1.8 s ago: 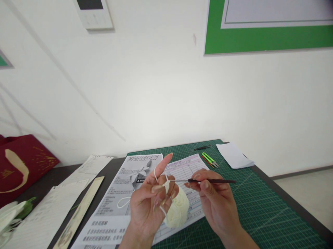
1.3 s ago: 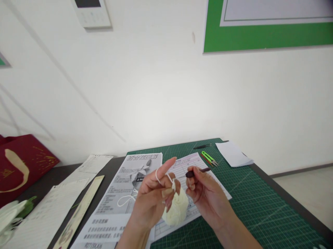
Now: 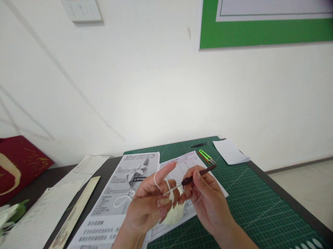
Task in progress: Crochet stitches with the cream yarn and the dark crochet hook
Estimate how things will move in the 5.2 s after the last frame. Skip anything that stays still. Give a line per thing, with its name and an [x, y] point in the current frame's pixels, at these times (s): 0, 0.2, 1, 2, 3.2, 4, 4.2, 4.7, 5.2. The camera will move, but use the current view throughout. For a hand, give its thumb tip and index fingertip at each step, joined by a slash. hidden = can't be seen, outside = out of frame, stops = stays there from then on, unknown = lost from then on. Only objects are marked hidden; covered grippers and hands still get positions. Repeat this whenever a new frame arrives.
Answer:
dark crochet hook: [193, 178] [193, 176] [193, 189] [196, 189] [200, 192] [200, 193] [204, 196] [215, 213] [181, 208]
cream yarn strand with crochet stitches: [171, 196] [172, 191] [165, 190] [166, 210] [163, 207] [164, 208] [163, 208] [167, 205] [173, 193]
left hand: [167, 197]/[175, 162] [167, 196]/[168, 164] [159, 193]/[169, 160] [157, 215]/[178, 178] [156, 209]/[176, 176] [156, 210]/[177, 176] [156, 207]/[176, 175] [162, 208]/[178, 174] [166, 193]/[170, 161]
right hand: [194, 172]/[189, 178] [193, 170]/[188, 174] [191, 195]/[187, 191] [204, 184]/[195, 193] [208, 189]/[200, 196] [207, 192]/[196, 197] [208, 199]/[197, 204] [202, 221]/[189, 214] [180, 222]/[171, 223]

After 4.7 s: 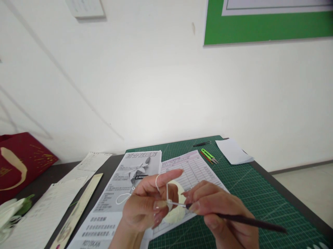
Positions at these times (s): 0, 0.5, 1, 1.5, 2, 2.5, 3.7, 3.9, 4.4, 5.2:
dark crochet hook: [221, 215] [185, 208] [202, 210] [208, 186] [197, 174] [194, 175] [197, 178] [197, 174] [196, 174] [194, 176]
cream yarn strand with crochet stitches: [170, 205] [176, 192] [173, 188] [174, 192] [177, 185] [175, 184] [175, 179] [177, 180] [186, 193] [186, 196]
left hand: [165, 207]/[181, 173] [170, 192]/[173, 160] [166, 189]/[167, 164] [168, 192]/[174, 170] [176, 190]/[177, 169] [174, 188]/[177, 166] [172, 175]/[164, 154] [175, 186]/[177, 163] [155, 169]/[159, 164] [158, 170]/[166, 174]
right hand: [207, 223]/[194, 215] [183, 222]/[174, 223] [192, 212]/[185, 203] [216, 184]/[205, 187] [197, 168]/[190, 171] [195, 168]/[189, 172] [192, 174]/[187, 170] [196, 169]/[191, 171] [195, 164]/[193, 174] [190, 165]/[188, 176]

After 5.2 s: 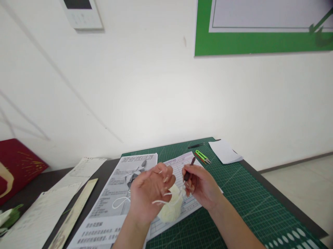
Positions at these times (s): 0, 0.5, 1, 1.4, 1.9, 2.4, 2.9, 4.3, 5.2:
dark crochet hook: [187, 175] [186, 177] [187, 174] [187, 173] [188, 169] [191, 183] [191, 179] [192, 175] [190, 175]
cream yarn strand with crochet stitches: [181, 193] [181, 192] [180, 191] [178, 183] [174, 176] [169, 175] [172, 178] [163, 179] [170, 183]
left hand: [154, 170]/[162, 174] [168, 180]/[176, 167] [174, 205]/[189, 186] [177, 187]/[184, 166] [173, 172]/[160, 155] [171, 173]/[153, 156] [168, 174]/[160, 157] [166, 177]/[156, 159] [170, 178]/[162, 156]
right hand: [184, 165]/[183, 175] [182, 168]/[181, 178] [183, 169]/[182, 177] [184, 164]/[182, 171] [186, 165]/[181, 166] [181, 182]/[177, 175] [184, 180]/[182, 175] [193, 175]/[190, 172] [190, 175]/[186, 172]

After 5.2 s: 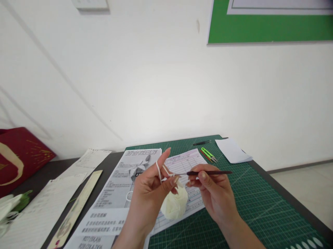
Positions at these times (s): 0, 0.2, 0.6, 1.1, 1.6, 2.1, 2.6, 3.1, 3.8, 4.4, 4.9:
dark crochet hook: [201, 173] [202, 173] [202, 171] [204, 168] [203, 170] [207, 171] [201, 170] [204, 191] [204, 177] [202, 177] [203, 172]
cream yarn strand with crochet stitches: [178, 181] [178, 179] [179, 178] [183, 176] [184, 177] [187, 177] [186, 178] [181, 177] [183, 177] [182, 178] [174, 175]
left hand: [178, 175]/[170, 151] [179, 175]/[167, 150] [181, 177]/[170, 151] [181, 173]/[166, 151] [183, 174]/[167, 150] [184, 173]/[166, 148] [186, 174]/[168, 148] [181, 172]/[161, 149] [182, 171]/[158, 149] [179, 173]/[164, 148] [175, 173]/[160, 148]
right hand: [200, 173]/[196, 170] [201, 173]/[198, 169] [200, 167]/[196, 166] [200, 164]/[196, 166] [201, 163]/[196, 172] [200, 168]/[196, 169] [199, 167]/[194, 171] [190, 186]/[184, 179] [191, 175]/[188, 170] [196, 177]/[194, 173] [201, 173]/[199, 169]

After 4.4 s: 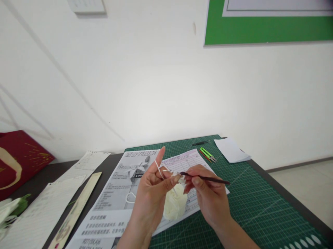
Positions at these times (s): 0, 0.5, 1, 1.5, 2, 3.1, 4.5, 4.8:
dark crochet hook: [200, 177] [201, 172] [202, 173] [204, 173] [204, 173] [204, 171] [202, 186] [201, 173]
cream yarn strand with crochet stitches: [180, 178] [173, 176] [173, 177] [173, 178] [174, 179] [175, 181] [180, 179] [175, 175]
right hand: [194, 177]/[192, 173] [199, 173]/[197, 169] [201, 174]/[199, 170] [204, 175]/[202, 174] [205, 175]/[201, 173] [206, 170]/[202, 169] [189, 182]/[185, 177] [198, 174]/[194, 169]

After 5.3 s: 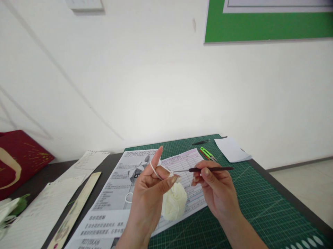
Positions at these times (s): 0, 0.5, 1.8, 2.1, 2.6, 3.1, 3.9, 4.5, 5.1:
dark crochet hook: [202, 169] [206, 170] [197, 169] [196, 170] [197, 172] [199, 177] [197, 175] [211, 182] [204, 169]
cream yarn strand with crochet stitches: [173, 176] [174, 179] [180, 174] [181, 175] [185, 181] [184, 184] [184, 185] [184, 180] [192, 180]
left hand: [174, 174]/[161, 149] [176, 176]/[164, 151] [184, 173]/[173, 153] [179, 173]/[172, 153] [178, 180]/[172, 150] [177, 193]/[175, 151] [176, 188]/[172, 150] [175, 181]/[167, 149] [133, 155]/[134, 151]
right hand: [202, 170]/[200, 167] [207, 172]/[205, 173] [186, 172]/[183, 168] [187, 172]/[186, 168] [192, 174]/[189, 172] [189, 180]/[187, 177] [191, 178]/[188, 178] [192, 180]/[188, 176] [198, 172]/[194, 171]

